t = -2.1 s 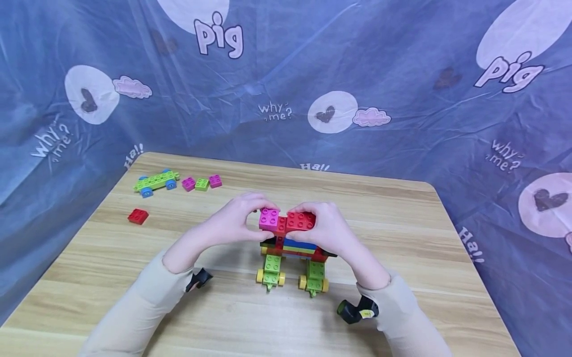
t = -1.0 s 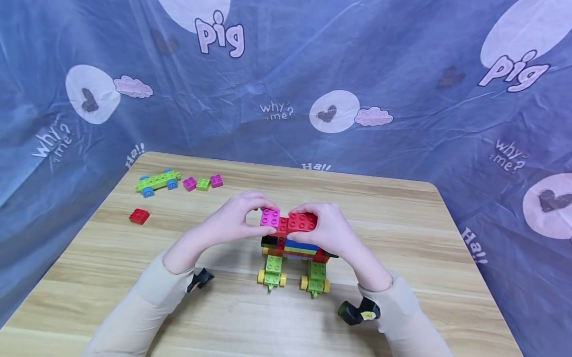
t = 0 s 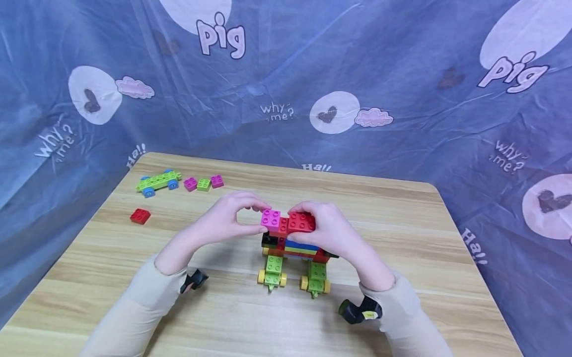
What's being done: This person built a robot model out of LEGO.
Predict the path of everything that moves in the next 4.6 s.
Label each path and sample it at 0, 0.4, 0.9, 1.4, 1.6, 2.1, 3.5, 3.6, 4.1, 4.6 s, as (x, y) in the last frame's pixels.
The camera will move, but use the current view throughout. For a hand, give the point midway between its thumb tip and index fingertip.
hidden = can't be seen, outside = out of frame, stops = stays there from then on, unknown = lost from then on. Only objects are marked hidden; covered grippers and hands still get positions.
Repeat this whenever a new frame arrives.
left hand: (273, 221) (273, 221) (273, 221) (272, 221) (272, 221) (245, 195) (193, 180) stops
right hand: (294, 227) (285, 221) (280, 221) stops

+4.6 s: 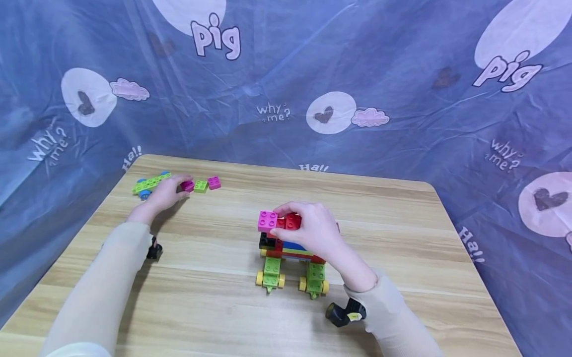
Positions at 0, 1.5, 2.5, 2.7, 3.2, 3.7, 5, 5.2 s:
pink square brick: (188, 185) (187, 187) (184, 194) (184, 196) (184, 196) (184, 197) (210, 176) (218, 174)
left hand: (193, 185) (191, 185) (186, 193) (187, 194) (189, 197) (189, 198) (218, 175) (227, 174)

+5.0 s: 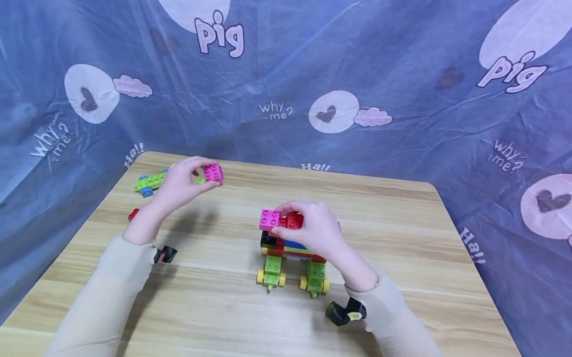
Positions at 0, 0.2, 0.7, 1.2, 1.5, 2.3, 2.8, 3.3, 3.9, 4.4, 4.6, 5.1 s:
pink square brick: (214, 174) (221, 172) (239, 185) (254, 202) (257, 209) (259, 213) stops
left hand: (221, 173) (229, 172) (250, 187) (264, 204) (268, 211) (270, 214) stops

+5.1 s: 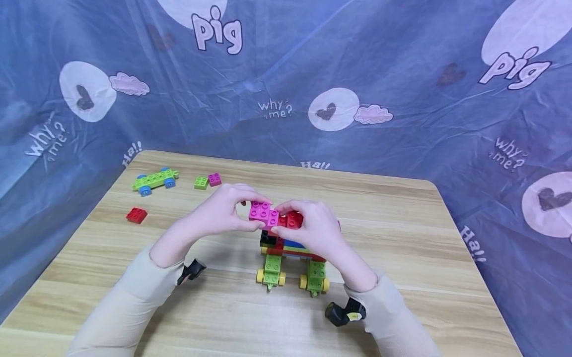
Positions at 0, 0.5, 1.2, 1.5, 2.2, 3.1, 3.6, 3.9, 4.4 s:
left hand: (270, 216) (271, 216) (272, 215) (272, 215) (259, 206) (218, 162) (216, 162) (216, 166) (220, 174)

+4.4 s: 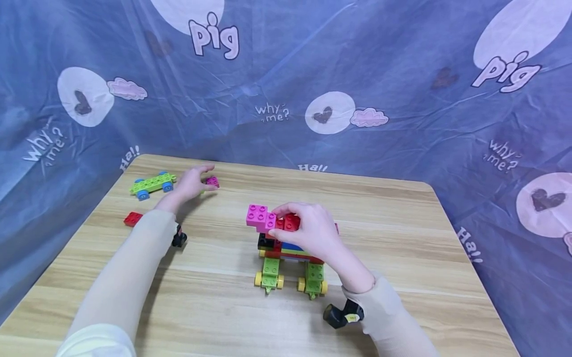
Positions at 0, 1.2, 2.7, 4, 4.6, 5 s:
pink square brick: (212, 181) (214, 182) (219, 172) (262, 192) (296, 215) (309, 221)
left hand: (218, 177) (218, 182) (225, 170) (275, 183) (307, 210) (320, 216)
right hand: (276, 225) (276, 226) (276, 225) (296, 203) (314, 218) (324, 222)

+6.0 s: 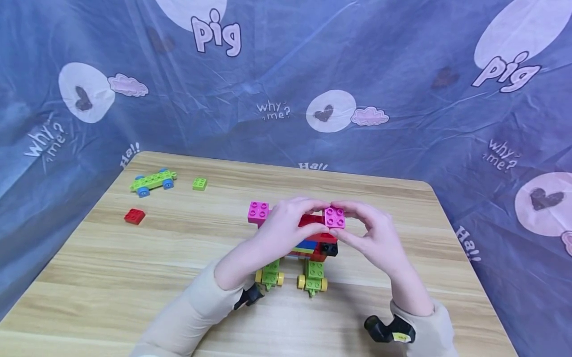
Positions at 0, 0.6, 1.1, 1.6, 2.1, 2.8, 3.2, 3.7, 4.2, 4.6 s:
pink square brick: (334, 217) (341, 220) (345, 222) (344, 225) stops
right hand: (340, 220) (346, 223) (350, 225) (349, 229) (348, 229) stops

